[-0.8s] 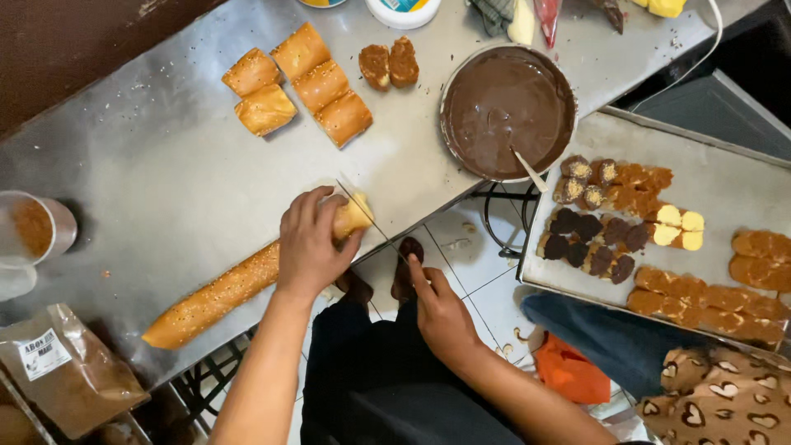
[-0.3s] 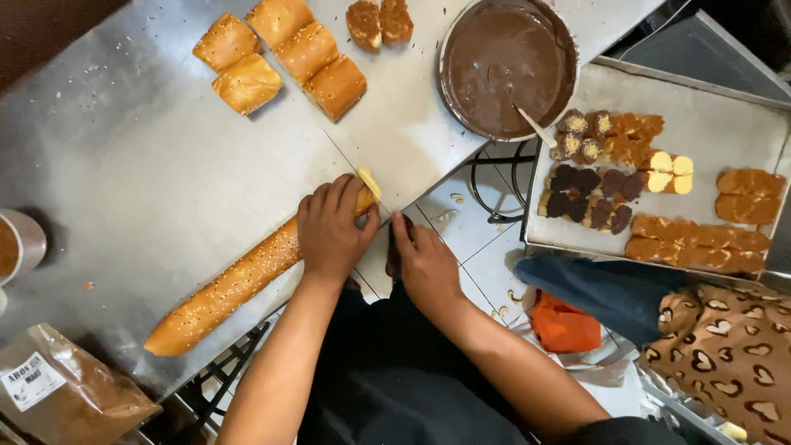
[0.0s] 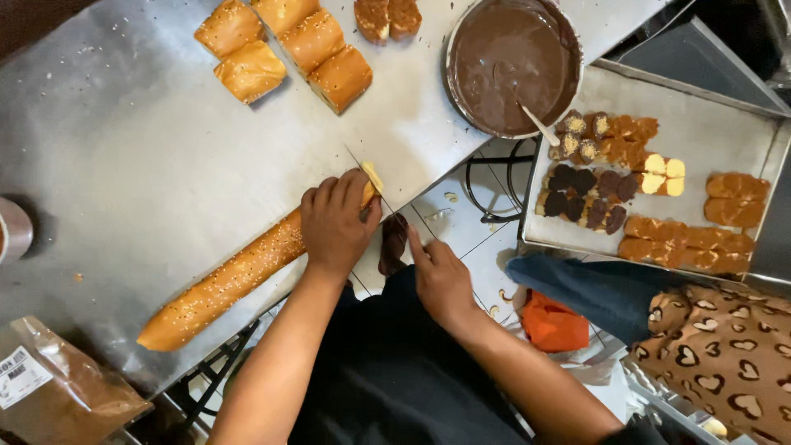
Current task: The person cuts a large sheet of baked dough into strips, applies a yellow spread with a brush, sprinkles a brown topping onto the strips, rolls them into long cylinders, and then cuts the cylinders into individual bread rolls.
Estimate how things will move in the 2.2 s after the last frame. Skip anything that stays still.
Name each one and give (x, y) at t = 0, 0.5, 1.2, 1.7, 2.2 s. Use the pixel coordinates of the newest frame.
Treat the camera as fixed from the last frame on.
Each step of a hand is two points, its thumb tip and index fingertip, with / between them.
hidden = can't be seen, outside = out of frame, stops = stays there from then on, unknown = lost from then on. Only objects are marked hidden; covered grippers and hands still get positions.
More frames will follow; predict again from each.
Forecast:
serrated bread knife with black handle: (391, 209) (402, 230) (374, 243) (359, 251) (366, 259)
left hand: (375, 199)/(367, 175) (373, 198)/(367, 168) (336, 230)/(318, 220) (327, 230)/(313, 203) (332, 229)/(320, 205)
right hand: (423, 261)/(411, 234) (432, 273)/(419, 243) (416, 294)/(402, 269) (399, 307)/(384, 281) (395, 308)/(383, 282)

